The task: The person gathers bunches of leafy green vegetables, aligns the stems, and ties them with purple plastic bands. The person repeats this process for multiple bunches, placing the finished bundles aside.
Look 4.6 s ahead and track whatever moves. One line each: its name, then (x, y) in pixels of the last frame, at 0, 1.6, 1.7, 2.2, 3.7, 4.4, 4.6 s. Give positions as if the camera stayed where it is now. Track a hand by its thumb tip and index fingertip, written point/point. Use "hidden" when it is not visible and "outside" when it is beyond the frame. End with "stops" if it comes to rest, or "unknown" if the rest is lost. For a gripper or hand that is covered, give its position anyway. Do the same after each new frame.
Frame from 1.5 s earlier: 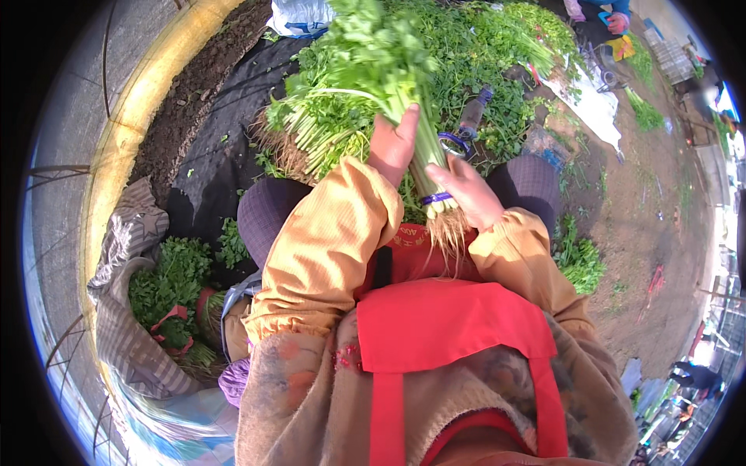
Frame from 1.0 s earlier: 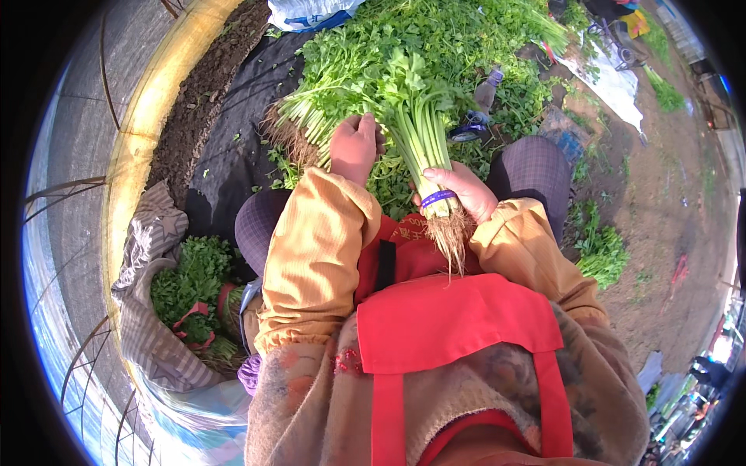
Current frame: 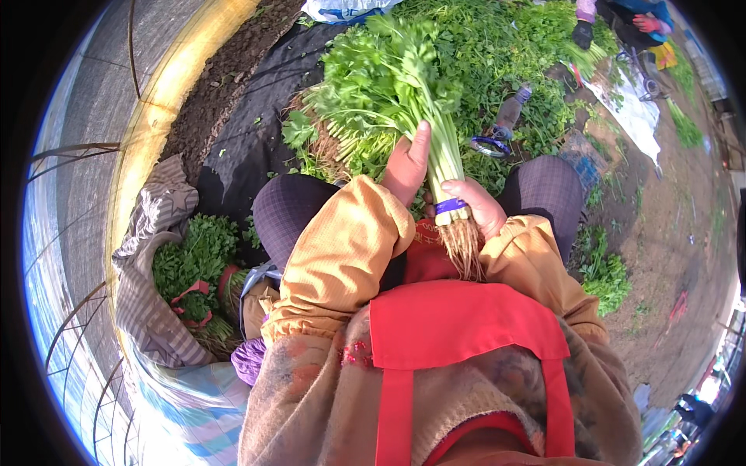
celery bundle with purple band: (436, 146) (440, 151) (439, 151) (425, 153) (440, 144) (446, 135) (431, 132)
left hand: (420, 122)/(435, 142) (405, 123)/(407, 120) (407, 126)/(411, 120) (401, 131)/(395, 126) (460, 148)/(463, 142) (463, 153)/(459, 144) (453, 141)/(438, 154)
right hand: (445, 184)/(430, 182) (441, 189)/(432, 191) (440, 190)/(432, 192) (428, 209)/(425, 201) (475, 139)/(479, 138) (523, 79)/(525, 78) (458, 163)/(467, 148)

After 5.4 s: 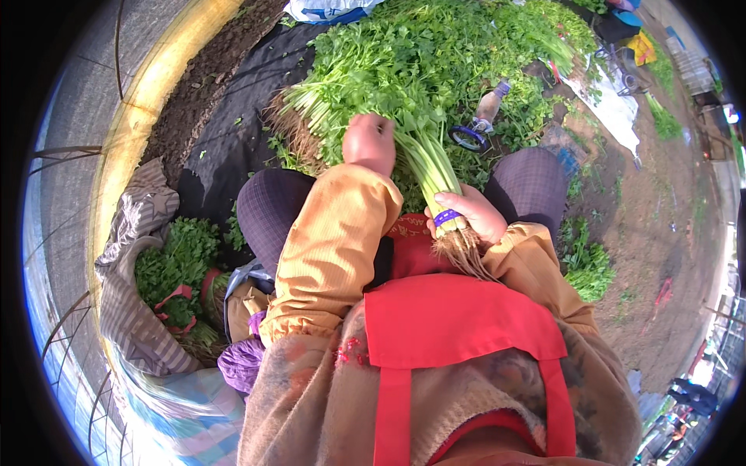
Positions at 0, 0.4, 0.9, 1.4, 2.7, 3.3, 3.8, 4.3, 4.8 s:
celery bundle with purple band: (427, 157) (445, 152) (473, 140) (602, 221) (562, 282) (596, 263) (596, 263) hidden hidden
untied celery bunch with roots: hidden hidden hidden hidden hidden hidden hidden (344, 84) (316, 44)
left hand: (390, 122)/(382, 125) (359, 110)/(361, 123) (417, 195)/(404, 186) (414, 208)/(406, 194) (409, 222)/(401, 214) (435, 215)/(428, 201) (371, 167)/(363, 166) (303, 91)/(302, 84) (306, 61)/(298, 63)
right hand: (439, 194)/(430, 196) (472, 174)/(444, 183) (510, 182)/(467, 165) (611, 257)/(606, 216) (536, 294)/(537, 304) (588, 210)/(594, 197) (427, 180)/(419, 161) (444, 155)/(438, 141) (450, 152)/(445, 142)

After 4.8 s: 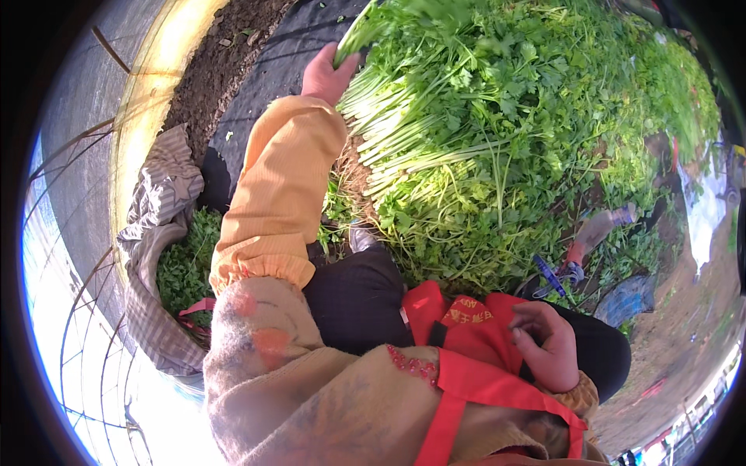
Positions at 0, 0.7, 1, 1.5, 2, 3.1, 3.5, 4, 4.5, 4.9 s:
untied celery bunch with roots: (379, 29) (407, 77) (408, 80) (404, 96) (372, 107) (457, 149) (476, 145) (702, 299) (490, 344) (489, 356)
left hand: (359, 58)/(348, 55) (364, 100)/(351, 77) (366, 102)/(357, 75) (383, 118)/(361, 96) (369, 113)/(364, 110) (431, 131)/(420, 156) (410, 144)/(401, 114) (422, 155)/(399, 100) (467, 359)/(507, 345) (505, 404)/(539, 372)
right hand: (516, 334)/(518, 311) (516, 325)/(518, 303) (516, 327)/(517, 305) (513, 335)/(513, 312) (508, 347)/(508, 323) (437, 184)/(430, 185) (470, 178)/(439, 171) (650, 412)/(656, 313) (521, 420)/(471, 410) (536, 435)/(548, 362)

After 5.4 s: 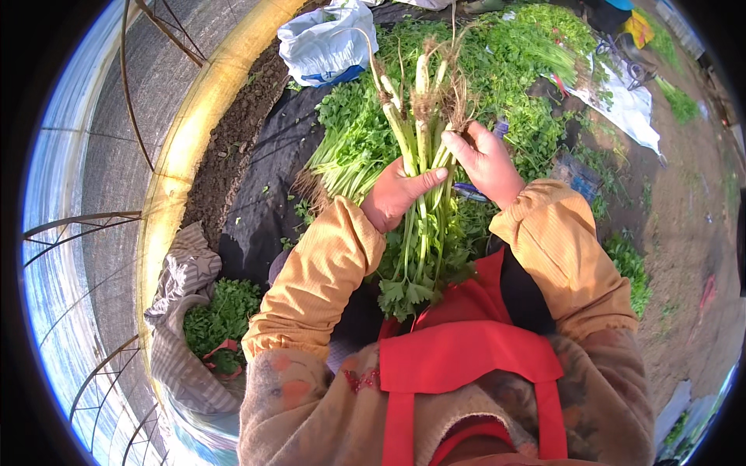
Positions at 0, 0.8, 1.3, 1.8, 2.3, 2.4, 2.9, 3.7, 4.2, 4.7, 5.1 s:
untied celery bunch with roots: (424, 186) (403, 175) (324, 160) (408, 173) (375, 173) (402, 172) (350, 168) (419, 179) (433, 161) (424, 183) (415, 174)
left hand: (443, 171)/(441, 157) (412, 154)/(411, 138) (327, 142)/(317, 135) (415, 166)/(410, 146) (386, 153)/(388, 149) (403, 158)/(405, 150) (343, 146)/(342, 147) (415, 173)/(422, 166) (364, 145)/(373, 141) (375, 139)/(389, 147) (403, 154)/(408, 144)
right hand: (445, 136)/(448, 139) (447, 129)/(428, 129) (554, 81)/(533, 78) (422, 128)/(424, 133) (439, 117)/(435, 121) (408, 148)/(409, 150) (492, 90)/(471, 87) (441, 112)/(438, 114) (479, 90)/(469, 94) (418, 135)/(415, 129) (414, 140)/(409, 134)

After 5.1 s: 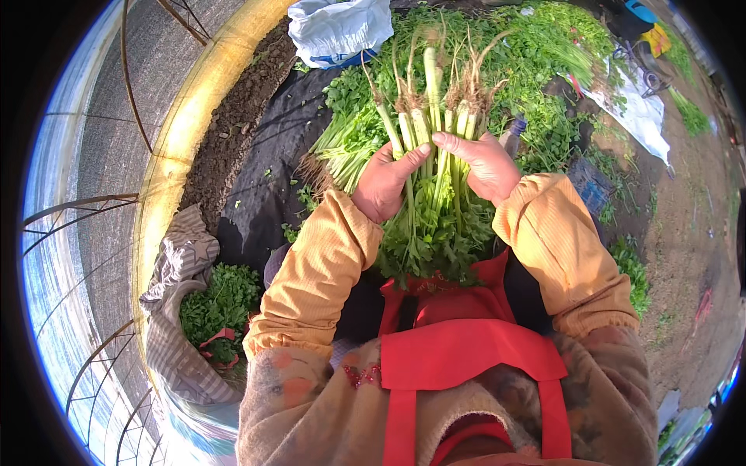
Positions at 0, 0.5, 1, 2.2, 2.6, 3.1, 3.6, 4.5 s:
untied celery bunch with roots: (434, 169) (441, 176) (443, 170) (444, 175) (436, 175) (437, 183) (443, 182) (419, 197)
left hand: (424, 146)/(427, 136) (421, 152)/(438, 156) (439, 164)/(441, 155) (427, 153)/(427, 153) (419, 143)/(430, 139) (424, 146)/(444, 148) (441, 172)/(435, 151) (418, 137)/(428, 131)
right hand: (436, 133)/(430, 125) (474, 106)/(463, 109) (465, 116)/(450, 115) (461, 115)/(452, 115) (431, 145)/(425, 132) (425, 170)/(419, 144) (433, 156)/(424, 139) (422, 197)/(408, 172)

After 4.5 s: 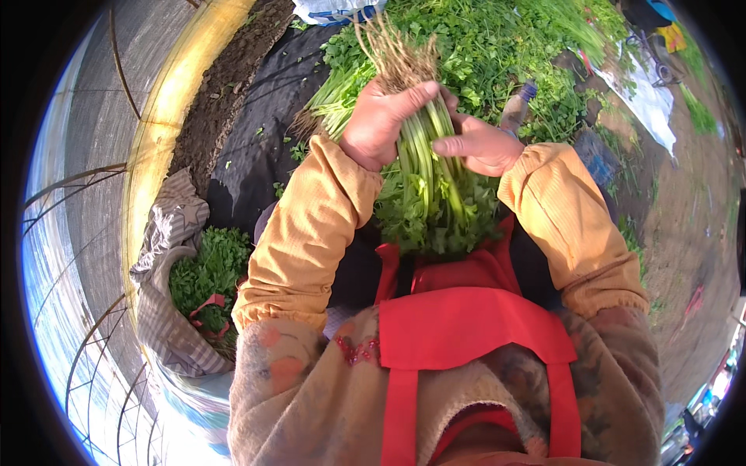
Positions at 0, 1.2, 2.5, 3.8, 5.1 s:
untied celery bunch with roots: (427, 151) (432, 157) (447, 132) (444, 149) (431, 156)
left hand: (431, 86)/(441, 82) (347, 56)/(362, 60) (413, 112)/(416, 124) (400, 146)/(428, 129) (420, 125)/(394, 121)
right hand: (431, 151)/(413, 126) (427, 204)/(419, 180) (452, 162)/(438, 153) (450, 189)/(443, 188) (447, 193)/(449, 180)

